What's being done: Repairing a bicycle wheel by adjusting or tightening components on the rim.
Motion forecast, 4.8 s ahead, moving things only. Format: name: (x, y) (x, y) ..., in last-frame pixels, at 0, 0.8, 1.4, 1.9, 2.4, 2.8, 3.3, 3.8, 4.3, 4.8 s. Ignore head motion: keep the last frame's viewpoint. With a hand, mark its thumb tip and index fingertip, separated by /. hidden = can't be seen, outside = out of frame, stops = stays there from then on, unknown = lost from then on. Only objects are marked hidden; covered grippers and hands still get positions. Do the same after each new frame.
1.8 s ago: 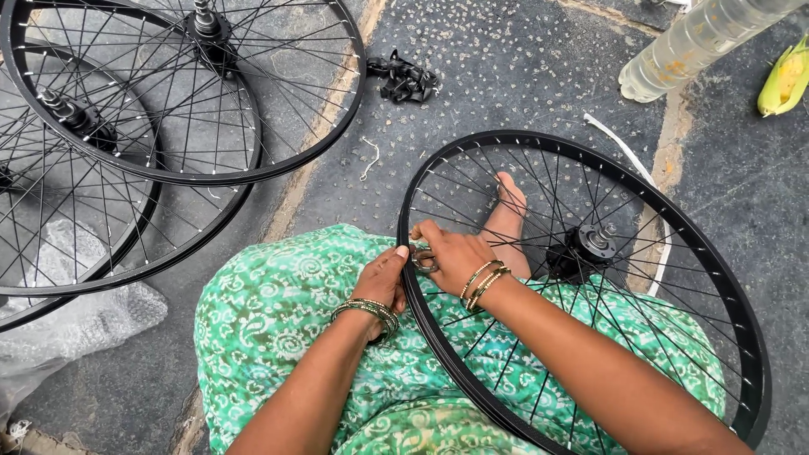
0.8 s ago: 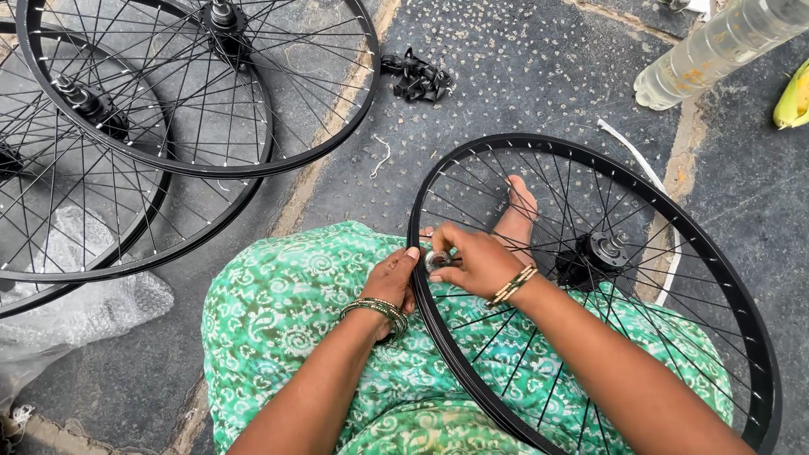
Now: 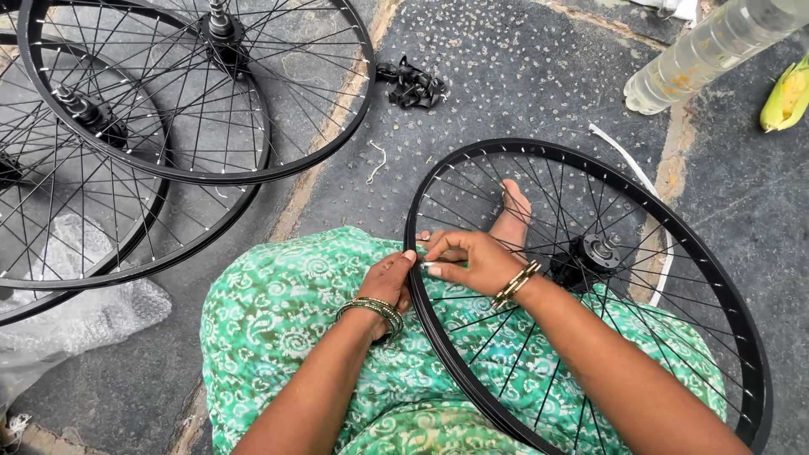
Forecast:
black spoked bicycle wheel: (588, 303) (584, 292) (582, 298) (584, 300) (582, 294) (579, 288) stops
round metal spoke wrench: (430, 264) (428, 236) (423, 248) (427, 243) (423, 248) (425, 248) (419, 244) stops
right hand: (433, 271)/(427, 261) (426, 241)/(418, 234) (431, 251)/(414, 236) (419, 256)/(419, 240) (426, 260)/(418, 244) (422, 257)/(421, 235) (429, 257)/(422, 246) (419, 262)/(416, 238) (416, 254)/(417, 225) (433, 268)/(417, 238)

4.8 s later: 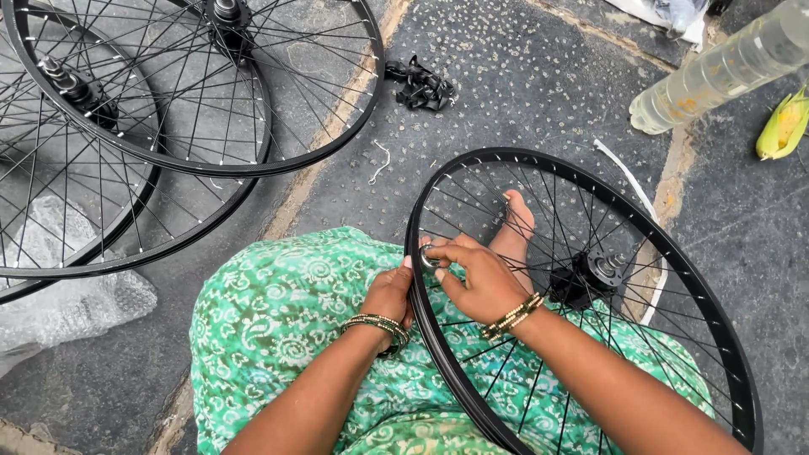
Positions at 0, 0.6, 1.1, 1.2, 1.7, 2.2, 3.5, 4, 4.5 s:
round metal spoke wrench: (430, 257) (431, 260) (436, 257) (437, 258) (436, 255) (459, 259) (509, 292) (444, 271) (441, 273)
left hand: (407, 258)/(421, 286) (407, 259)/(419, 289) (411, 261)/(423, 289) (411, 260)/(424, 287) (412, 263)/(426, 288) (414, 262)/(425, 289) (415, 270)/(425, 287) (419, 269)/(430, 292) (421, 274)/(431, 295)
right hand: (443, 282)/(428, 250) (426, 272)/(422, 258) (443, 279)/(431, 241) (445, 276)/(429, 250) (431, 279)/(440, 262) (461, 269)/(455, 246) (512, 308)/(494, 281) (448, 279)/(435, 265) (446, 278)/(433, 266)

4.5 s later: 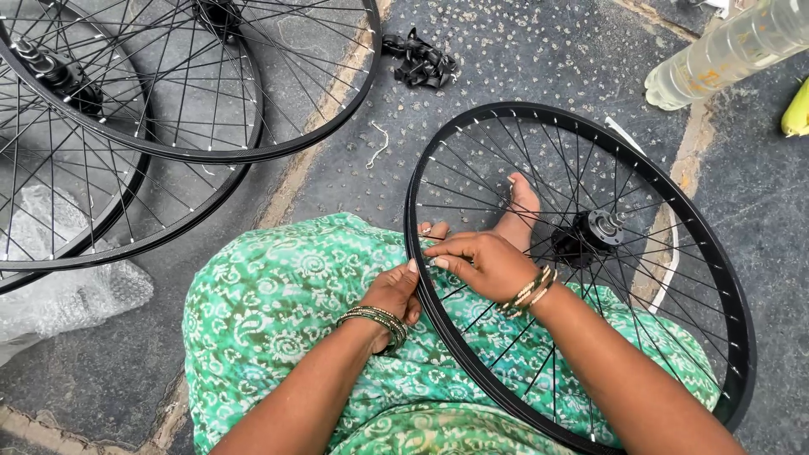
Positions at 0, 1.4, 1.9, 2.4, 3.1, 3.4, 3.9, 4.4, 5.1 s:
round metal spoke wrench: (436, 260) (437, 268) (438, 271) (438, 270) (438, 271) (436, 270) (439, 270) (435, 273) (431, 276)
right hand: (441, 265)/(428, 253) (448, 276)/(429, 255) (452, 283)/(434, 274) (443, 277)/(435, 244) (445, 277)/(435, 245) (445, 276)/(434, 268) (444, 294)/(431, 243) (436, 286)/(432, 268) (434, 294)/(426, 259)

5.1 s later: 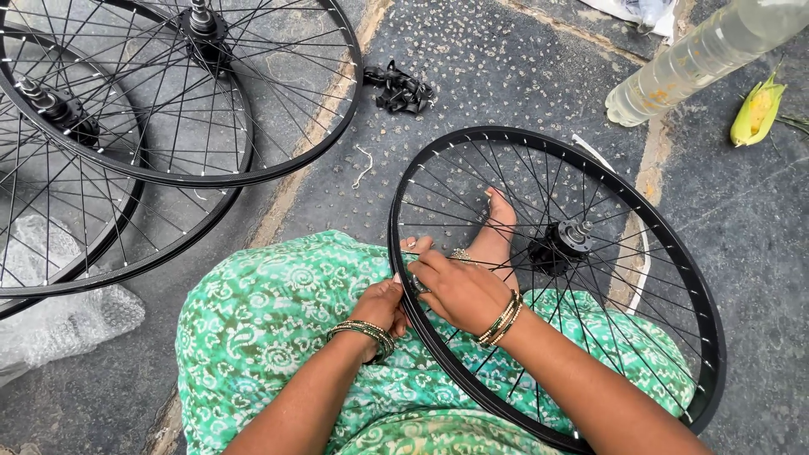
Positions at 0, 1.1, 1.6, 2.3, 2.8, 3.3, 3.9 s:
black spoked bicycle wheel: (556, 291) (553, 287) (553, 294) (570, 293) (570, 293) (570, 293) (557, 252)
round metal spoke wrench: (418, 282) (455, 346) (561, 352) (505, 387) (161, 287) hidden hidden
left hand: (398, 280)/(411, 296) (397, 274)/(410, 293) (395, 298)/(399, 319) (500, 417)/(512, 361) (187, 282)/(153, 271) unknown
right hand: (423, 298)/(413, 266) (462, 368)/(431, 345) (593, 360)/(549, 312) (563, 382)/(509, 328) (628, 402)/(610, 343) (723, 311)/(707, 259) outside

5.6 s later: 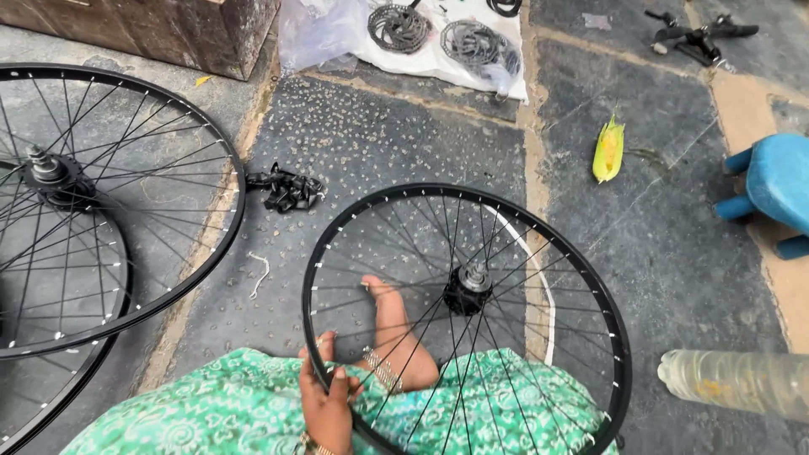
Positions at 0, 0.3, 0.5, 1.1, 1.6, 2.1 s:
black spoked bicycle wheel: (466, 329) (468, 300) (457, 266) (446, 220) (448, 225) (450, 211)
left hand: (342, 371)/(321, 350) (348, 312)/(332, 294) (351, 281)/(335, 264) (342, 234)/(320, 223) (371, 269)/(333, 252) (362, 253)/(334, 240)

